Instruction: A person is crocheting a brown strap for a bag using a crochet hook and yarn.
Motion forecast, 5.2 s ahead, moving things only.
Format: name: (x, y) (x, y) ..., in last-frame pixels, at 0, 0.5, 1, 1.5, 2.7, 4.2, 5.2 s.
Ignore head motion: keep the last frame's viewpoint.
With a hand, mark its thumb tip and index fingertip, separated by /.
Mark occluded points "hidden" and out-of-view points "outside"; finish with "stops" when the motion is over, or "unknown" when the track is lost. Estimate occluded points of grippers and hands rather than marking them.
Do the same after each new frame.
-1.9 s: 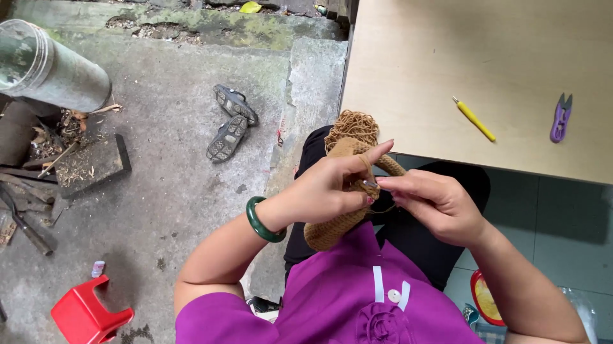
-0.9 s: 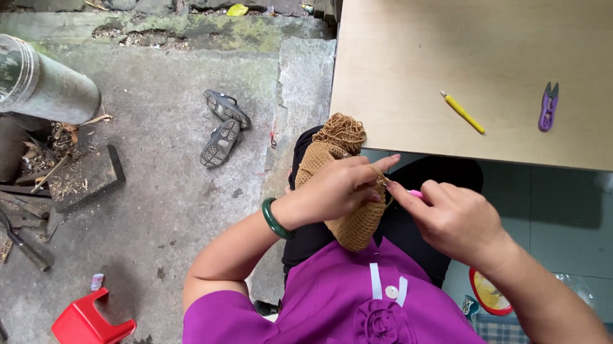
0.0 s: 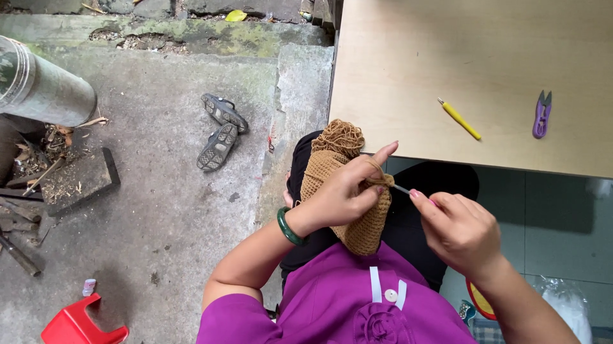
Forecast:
brown crocheted bag with strap: (358, 222) (364, 228) (363, 226) (356, 229) (349, 214) (350, 213) (342, 217)
pink-handled crochet hook: (406, 191) (402, 182) (407, 191) (413, 205) (412, 193) (391, 185) (391, 186)
left hand: (386, 189)/(392, 179) (392, 202)/(404, 158) (381, 203)/(393, 150) (372, 204)/(373, 204) (381, 195)/(384, 185) (379, 192)/(373, 173) (378, 196)/(377, 184)
right hand: (426, 204)/(411, 195) (408, 191)/(402, 174) (420, 198)/(412, 191) (436, 211)/(426, 205) (416, 197)/(396, 187) (393, 191)/(391, 186) (395, 193)/(393, 182)

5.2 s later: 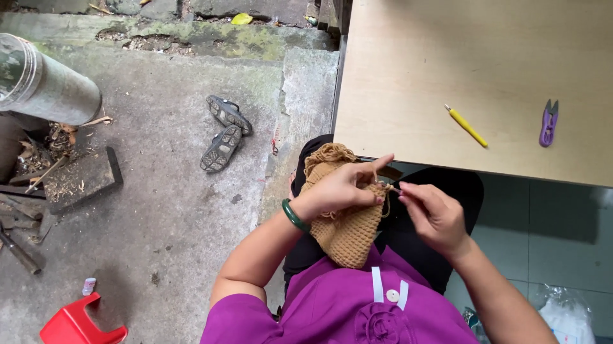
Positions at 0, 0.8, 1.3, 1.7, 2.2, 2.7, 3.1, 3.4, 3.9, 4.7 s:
brown crocheted bag with strap: (347, 220) (355, 221) (352, 221) (316, 195) (327, 184) (332, 188) (331, 188) (329, 199) (339, 228) (341, 228)
pink-handled crochet hook: (397, 190) (394, 185) (387, 197) (386, 190) (389, 189) (401, 186) (397, 187) (388, 189) (381, 188) (382, 192)
left hand: (383, 199)/(382, 187) (389, 200)/(398, 186) (378, 205)/(387, 192) (379, 199)/(385, 173) (378, 190)/(375, 176) (378, 186)/(395, 153) (383, 195)/(397, 162) (382, 194)/(385, 167) (367, 204)/(364, 194) (374, 211)/(392, 199)
right hand: (400, 197)/(399, 186) (403, 192)/(391, 179) (421, 209)/(395, 197) (404, 207)/(384, 190) (390, 193)/(396, 172) (422, 198)/(411, 187) (398, 187)/(386, 172) (391, 189)/(384, 178) (391, 195)/(387, 190) (391, 195)/(375, 183)

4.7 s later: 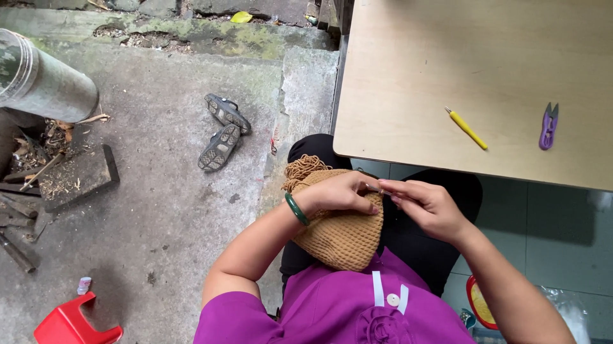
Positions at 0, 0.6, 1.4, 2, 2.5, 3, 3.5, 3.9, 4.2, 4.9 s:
brown crocheted bag with strap: (343, 227) (330, 225) (330, 222) (318, 192) (326, 192) (348, 219) (357, 227) (348, 227) (338, 231) (346, 228)
pink-handled crochet hook: (385, 192) (361, 182) (371, 186) (377, 188) (381, 189) (411, 196) (398, 197) (387, 192) (390, 195) (400, 194)
left hand: (377, 211)/(395, 199) (346, 199)/(362, 189) (359, 193)/(379, 166) (371, 191)/(383, 159) (373, 192)/(371, 177) (383, 199)/(381, 172) (384, 204)/(393, 188) (383, 205)/(387, 155) (373, 212)/(386, 190) (378, 211)/(384, 201)
right hand: (394, 195)/(379, 183) (372, 185)/(359, 175) (401, 195)/(375, 183) (398, 201)/(379, 184) (384, 189)/(382, 176) (413, 197)/(393, 185) (402, 203)/(388, 183) (392, 196)/(387, 177) (399, 203)/(395, 196) (408, 197)/(401, 188)

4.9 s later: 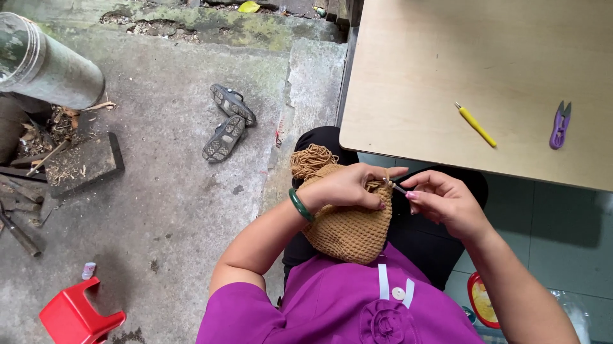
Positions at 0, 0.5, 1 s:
pink-handled crochet hook: (404, 191) (409, 194) (409, 203)
left hand: (381, 207)/(388, 197) (375, 214)/(376, 200) (370, 213)/(379, 208)
right hand: (412, 194)/(406, 185) (413, 197)/(405, 192) (425, 206)/(414, 201)

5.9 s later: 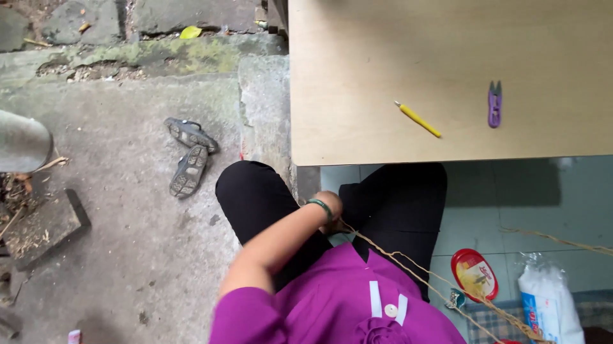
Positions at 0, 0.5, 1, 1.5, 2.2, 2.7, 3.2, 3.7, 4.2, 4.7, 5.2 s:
brown crocheted bag with strap: hidden hidden (519, 245) (320, 278) (317, 247) (310, 250) (307, 256) (309, 261) (308, 264) stops
pink-handled crochet hook: hidden hidden hidden (336, 231) (340, 191) (342, 198) (338, 204) (345, 207) (326, 221) (330, 216) (335, 211)
bundle of brown yarn: (335, 226) (352, 172) (385, 70) stops
left hand: (333, 216)/(333, 213) (407, 71)/(408, 76) (469, 300)/(466, 211) (322, 258)/(312, 258) (309, 207)/(316, 197) (316, 209)/(324, 183) (327, 224)/(331, 186) (320, 211)/(326, 199) (287, 220)/(286, 221) (315, 225)/(316, 193) (312, 220)/(319, 205)

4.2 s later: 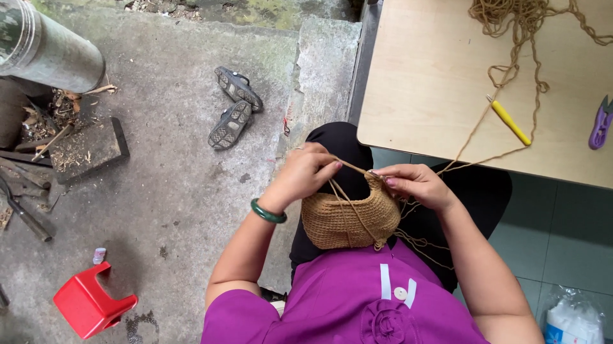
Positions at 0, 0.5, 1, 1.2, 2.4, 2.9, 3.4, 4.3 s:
brown crocheted bag with strap: (351, 216) (352, 218) (350, 218) (350, 218) (360, 227) (383, 220) (395, 205) (342, 224)
pink-handled crochet hook: (379, 177) (382, 173) (386, 170) (391, 171) (419, 203) (405, 191) (408, 194) (397, 186)
left hand: (339, 167)/(336, 168) (365, 178)/(375, 146) (365, 173)/(379, 158) (371, 186)/(384, 158) (383, 199)/(407, 166) (398, 198)/(399, 183) (395, 200)/(389, 191) (376, 186)/(398, 156)
right hand: (387, 183)/(374, 175) (392, 180)/(381, 168) (393, 176)/(385, 162) (394, 177)/(389, 160) (425, 204)/(401, 195) (411, 202)/(406, 185) (416, 205)/(415, 196) (405, 193)/(393, 175)

